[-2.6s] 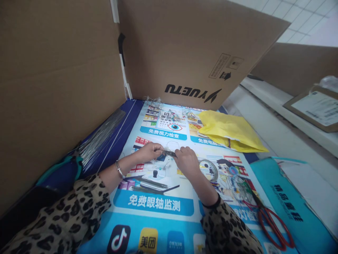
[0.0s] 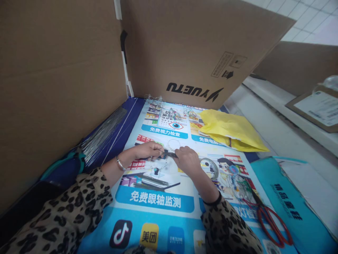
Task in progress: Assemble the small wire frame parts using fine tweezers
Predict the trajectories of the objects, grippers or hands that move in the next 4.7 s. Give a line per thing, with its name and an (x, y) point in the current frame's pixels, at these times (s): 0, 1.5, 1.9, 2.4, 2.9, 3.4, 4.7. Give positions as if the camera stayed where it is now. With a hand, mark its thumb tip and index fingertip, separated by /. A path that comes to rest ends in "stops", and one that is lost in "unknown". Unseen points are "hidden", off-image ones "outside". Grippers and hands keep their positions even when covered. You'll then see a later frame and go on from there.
small needle-nose pliers: (173, 155) (173, 155) (172, 154) (172, 154) (172, 154) (178, 151) (158, 179)
left hand: (163, 155)/(162, 157) (164, 151)/(163, 156) (164, 148)/(163, 155) (164, 150)/(164, 152) (164, 145)/(161, 151) (160, 139)/(159, 141) (158, 139)/(160, 140)
right hand: (175, 157)/(177, 156) (172, 157)/(175, 156) (173, 157)/(176, 156) (172, 156)/(176, 156) (173, 156)/(176, 156) (174, 151)/(177, 154) (160, 182)/(162, 180)

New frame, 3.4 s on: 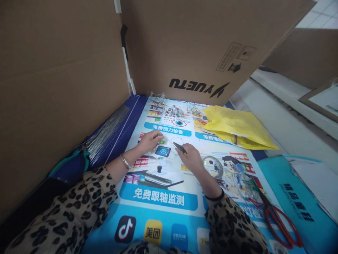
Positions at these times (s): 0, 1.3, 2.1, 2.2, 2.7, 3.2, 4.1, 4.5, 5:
small needle-nose pliers: (181, 148) (161, 177) (160, 176) (160, 177) (169, 172) (173, 168) (171, 168) (169, 167) (179, 165)
thin looped wire frame: (171, 143) (174, 146) (176, 148) stops
left hand: (163, 136)/(162, 139) (161, 137)/(163, 138) (154, 130)/(157, 130) (151, 134)/(154, 134) (147, 155)/(150, 154) (157, 174)/(160, 172) (161, 179)/(160, 178) (158, 176)/(159, 176) (162, 172)/(163, 171)
right hand: (178, 148)/(180, 151) (164, 180)/(165, 178) (162, 183)/(163, 177) (162, 182)/(163, 177) (166, 179)/(164, 178) (167, 175)/(164, 171) (171, 178)/(168, 177) (170, 175)/(167, 175) (168, 174)/(169, 169)

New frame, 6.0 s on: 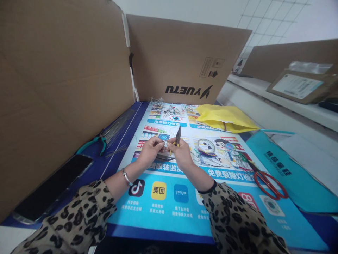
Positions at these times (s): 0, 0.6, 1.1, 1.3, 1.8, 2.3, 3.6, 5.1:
small needle-nose pliers: (178, 138) (177, 138) (174, 140) (171, 142) (168, 145) (168, 146) (168, 150) (165, 149)
thin metal strip: (166, 145) (166, 144) (158, 137) (156, 139) (157, 143) stops
left hand: (164, 143)/(162, 145) (167, 145)/(165, 145) (156, 137)/(155, 141) (155, 136)/(153, 140) (155, 137)/(153, 140) (157, 138)/(155, 141) (159, 141)/(159, 146) (158, 140)/(153, 144)
right hand: (167, 143)/(170, 142) (168, 143)/(169, 142) (170, 142)/(170, 143) (173, 143)/(173, 143) (172, 145)/(171, 142) (172, 144)/(171, 144) (167, 154)/(173, 155) (169, 147)/(169, 147)

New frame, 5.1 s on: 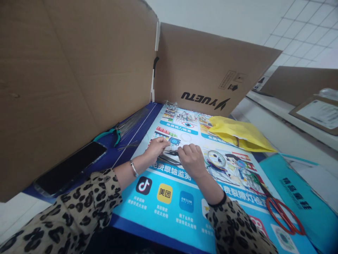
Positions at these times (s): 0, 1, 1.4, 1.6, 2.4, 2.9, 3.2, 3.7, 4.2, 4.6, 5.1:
small needle-nose pliers: (176, 153) (175, 153) (176, 153) (175, 153) (178, 159) (182, 150) (180, 152) (180, 153) (187, 142) stops
thin metal strip: (170, 146) (170, 146) (170, 146) (170, 145) (175, 155) (172, 142) (172, 146) (173, 147) (169, 133) hidden hidden
left hand: (171, 143)/(166, 146) (171, 143)/(166, 147) (172, 144)/(167, 147) (172, 142)/(168, 146) (176, 153)/(176, 156) (170, 141)/(169, 143) (171, 144)/(171, 146) (173, 146)/(172, 148) (170, 134)/(169, 134) (173, 133)/(171, 134) (176, 134)/(176, 135)
right hand: (181, 152)/(180, 152) (181, 152)/(180, 153) (181, 152)/(181, 154) (180, 154)/(180, 156) (176, 163)/(180, 167) (181, 152)/(184, 154) (179, 154)/(182, 156) (178, 155)/(181, 156) (188, 145)/(190, 146) stops

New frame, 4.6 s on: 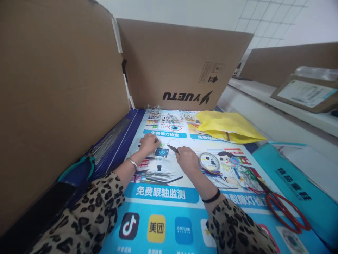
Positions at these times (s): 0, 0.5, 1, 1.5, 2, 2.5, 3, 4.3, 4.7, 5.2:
left hand: (159, 142)/(157, 143) (162, 144)/(161, 146) (161, 144)/(161, 146) (163, 144)/(162, 147) (167, 151)/(168, 151) (167, 150)/(165, 152) (164, 147)/(164, 148) (166, 151)/(164, 154) stops

